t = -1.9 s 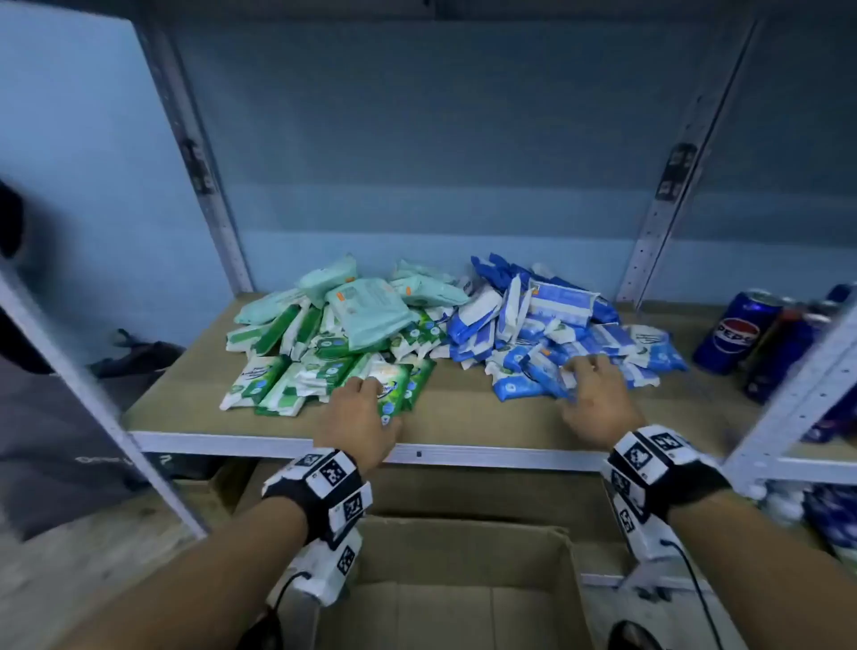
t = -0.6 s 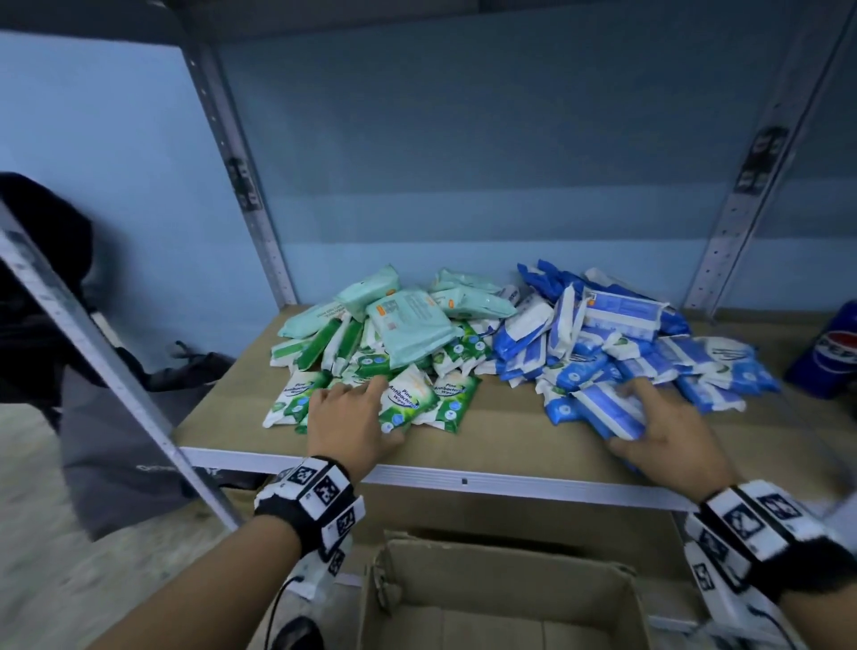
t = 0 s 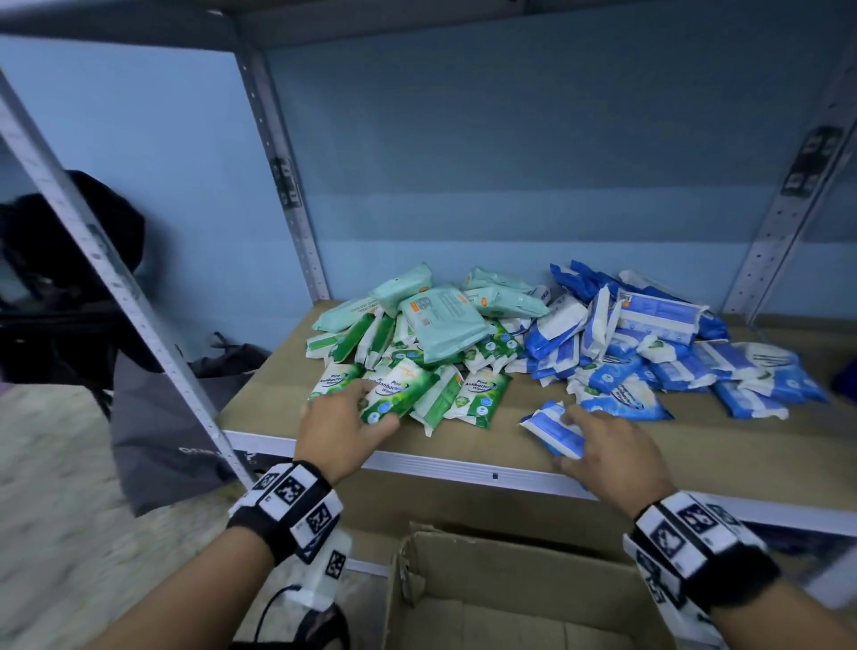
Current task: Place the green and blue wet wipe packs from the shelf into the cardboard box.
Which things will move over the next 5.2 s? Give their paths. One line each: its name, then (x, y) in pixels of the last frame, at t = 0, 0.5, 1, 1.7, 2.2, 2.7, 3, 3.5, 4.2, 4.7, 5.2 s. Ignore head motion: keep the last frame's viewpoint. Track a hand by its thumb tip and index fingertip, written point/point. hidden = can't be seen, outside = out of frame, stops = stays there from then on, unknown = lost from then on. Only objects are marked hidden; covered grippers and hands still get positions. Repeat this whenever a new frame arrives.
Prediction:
green wet wipe packs: (394, 390) (370, 387) (365, 423) (472, 639) outside outside outside stops
blue wet wipe packs: (554, 430) (555, 431) (559, 474) outside outside outside stops
green wet wipe packs: (478, 398) (478, 398) (478, 398) (478, 398) (478, 398) (478, 398) (478, 398) (478, 398) (478, 398) (486, 400) (493, 414)
blue wet wipe packs: (624, 401) (624, 401) (624, 401) (624, 401) (624, 401) (624, 401) (624, 401) (624, 401) (624, 401) (595, 408) (631, 433)
left hand: (398, 417)/(380, 391) (373, 409)/(351, 387) (373, 456)/(341, 422) outside/(448, 646) outside outside outside (490, 598)/(488, 572) (491, 425)/(480, 382) (503, 434)/(486, 396) (499, 436)/(482, 430)
right hand: (554, 457)/(563, 420) (549, 460)/(562, 422) (564, 514)/(568, 466) outside outside outside outside (584, 594)/(582, 563) (597, 411)/(604, 360) (595, 425)/(586, 384) (627, 446)/(647, 450)

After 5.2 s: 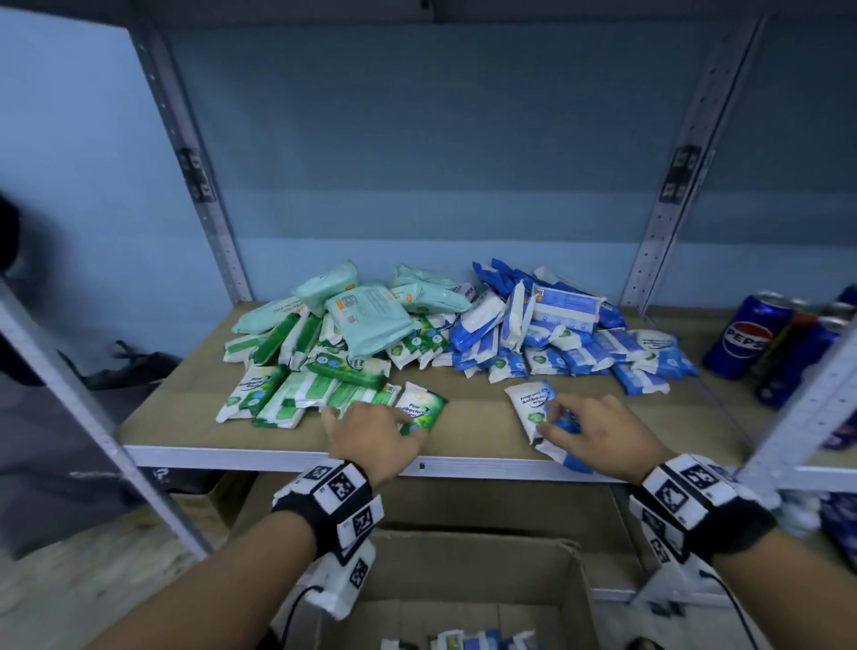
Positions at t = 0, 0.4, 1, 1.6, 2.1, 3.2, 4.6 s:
green wet wipe packs: (419, 406) (427, 411) (384, 395) (390, 419) (397, 432) outside (423, 644)
blue wet wipe packs: (540, 413) (530, 411) (542, 415) (551, 415) (525, 452) outside outside
left hand: (423, 426)/(408, 423) (427, 436)/(407, 403) (387, 428)/(363, 391) (363, 450)/(368, 409) (383, 468)/(375, 420) outside outside/(416, 612)
right hand: (537, 425)/(555, 427) (516, 428)/(521, 415) (552, 402)/(554, 408) (540, 437)/(572, 413) (532, 488)/(544, 446) outside (502, 646)/(503, 623)

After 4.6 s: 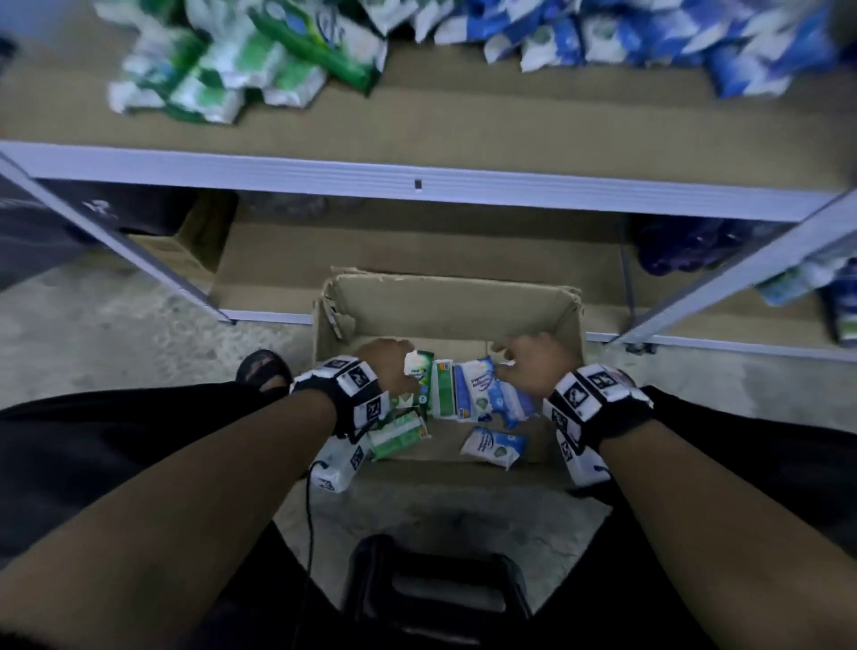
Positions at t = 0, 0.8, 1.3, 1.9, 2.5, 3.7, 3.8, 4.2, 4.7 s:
green wet wipe packs: (242, 58) (242, 58) (242, 58) (242, 58) (192, 58) (201, 50) (211, 56) (221, 59) (255, 114)
green wet wipe packs: (319, 40) (319, 40) (319, 40) (312, 66) (324, 84) (308, 69) (322, 83) (373, 109) (432, 171)
left hand: (421, 380)/(410, 342) (297, 140)/(289, 87) (257, 126)/(206, 27) (227, 74)/(208, 58) (158, 93)/(157, 72) (213, 84)/(175, 52) (214, 88)/(180, 55) (225, 96)/(185, 51) (270, 171)/(220, 110)
right hand: (494, 367)/(496, 351) (444, 148)/(439, 119) (286, 102)/outside (269, 91)/(297, 29) (319, 85)/(276, 40) (286, 103)/(292, 50) (310, 117)/(302, 70) (368, 142)/(346, 96) (434, 223)/(424, 167)

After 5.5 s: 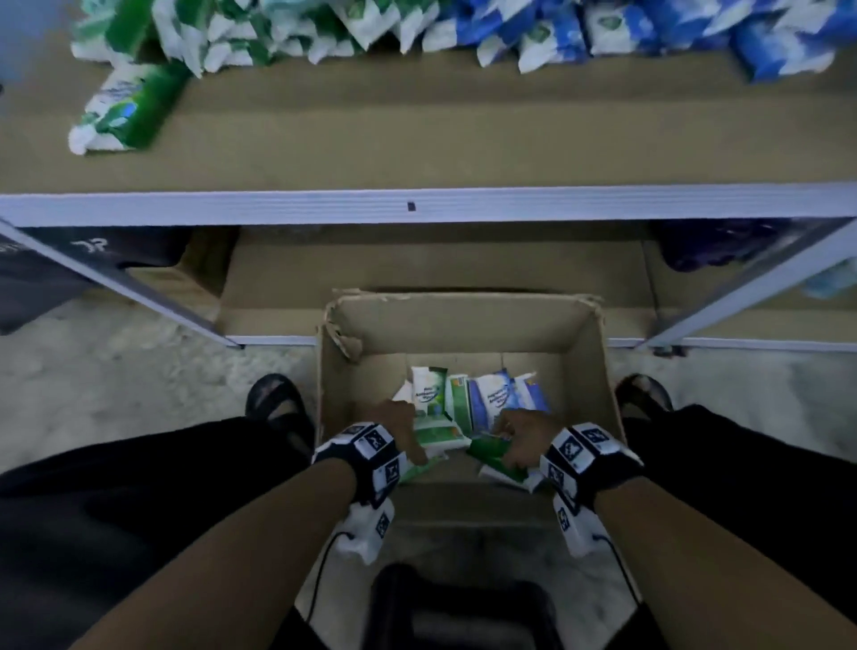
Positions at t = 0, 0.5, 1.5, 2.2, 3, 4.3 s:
green wet wipe packs: (437, 434) (394, 391) hidden (387, 394) stops
green wet wipe packs: (495, 453) (519, 377) (550, 372) stops
left hand: (429, 453)/(413, 414) (404, 406)/(370, 404) (419, 396)/(415, 399) (514, 241)/(516, 227) outside (517, 18)/outside
right hand: (507, 454)/(495, 430) (522, 392)/(529, 384) (523, 398)/(530, 376) (643, 218)/(636, 191) (724, 48)/outside (765, 96)/(731, 45)

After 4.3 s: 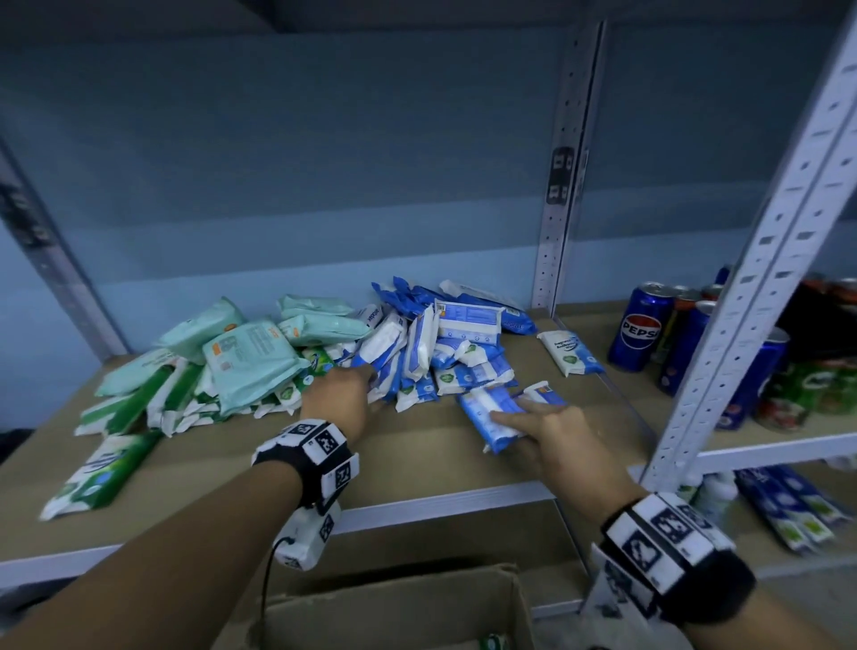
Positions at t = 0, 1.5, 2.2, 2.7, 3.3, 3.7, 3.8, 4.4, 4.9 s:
blue wet wipe packs: (359, 365) (349, 443) (353, 441) (353, 454) outside outside outside outside outside
blue wet wipe packs: (490, 413) (483, 428) (486, 435) (487, 510) outside outside outside outside outside
left hand: (383, 398)/(369, 382) (340, 475)/(311, 442) (354, 472)/(329, 445) (315, 481)/(318, 453) outside outside outside outside outside
right hand: (516, 444)/(490, 418) (471, 465)/(492, 444) (476, 477)/(497, 446) (484, 566)/(509, 542) outside outside outside outside outside

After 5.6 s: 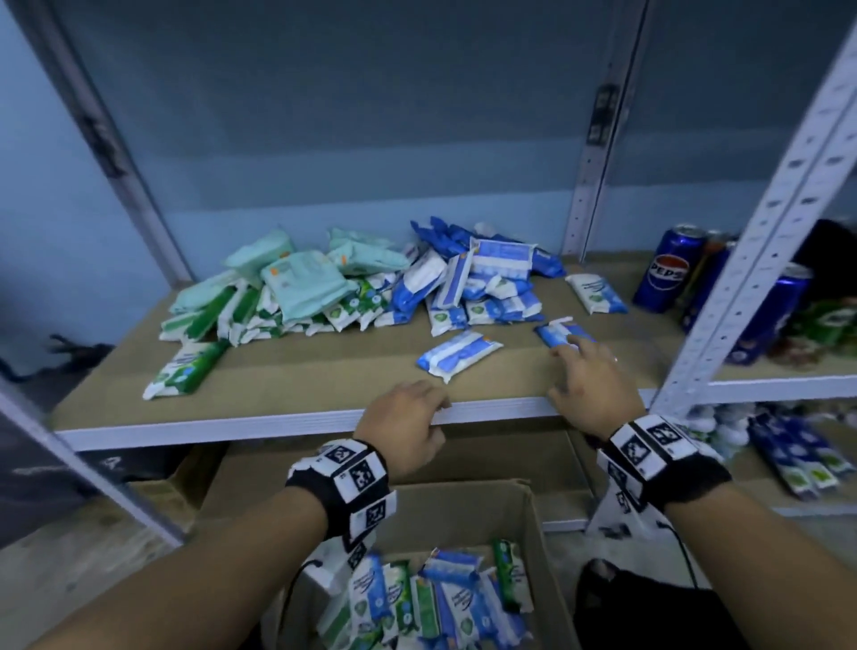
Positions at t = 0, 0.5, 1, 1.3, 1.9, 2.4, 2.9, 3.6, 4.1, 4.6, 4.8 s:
blue wet wipe pack: (458, 354) (474, 347) (472, 350) (473, 353) (464, 365) (297, 374) (195, 349) (219, 382) (315, 477) (386, 625) outside
blue wet wipe packs: (562, 334) (572, 332) (580, 281) (582, 282) (572, 343) (395, 372) (344, 377) (341, 377) (405, 451) (479, 637) outside
green wet wipe pack: (185, 369) (185, 369) (185, 369) (185, 369) (185, 369) (185, 369) (202, 380) (228, 397) (333, 495) hidden hidden
left hand: (443, 425)/(448, 402) (481, 361)/(459, 334) (468, 365)/(456, 344) (468, 362)/(458, 338) (461, 381)/(441, 357) (293, 389)/(274, 367) (194, 362)/(164, 355) (219, 413)/(183, 383) (309, 522)/(292, 465) outside/(362, 600) outside/(362, 641)
right hand: (551, 387)/(556, 348) (595, 339)/(604, 327) (597, 282)/(603, 277) (575, 297)/(591, 277) (567, 365)/(582, 340) (384, 392)/(397, 372) (329, 394)/(330, 362) (336, 392)/(331, 361) (396, 472)/(385, 445) (471, 637)/(486, 630) outside

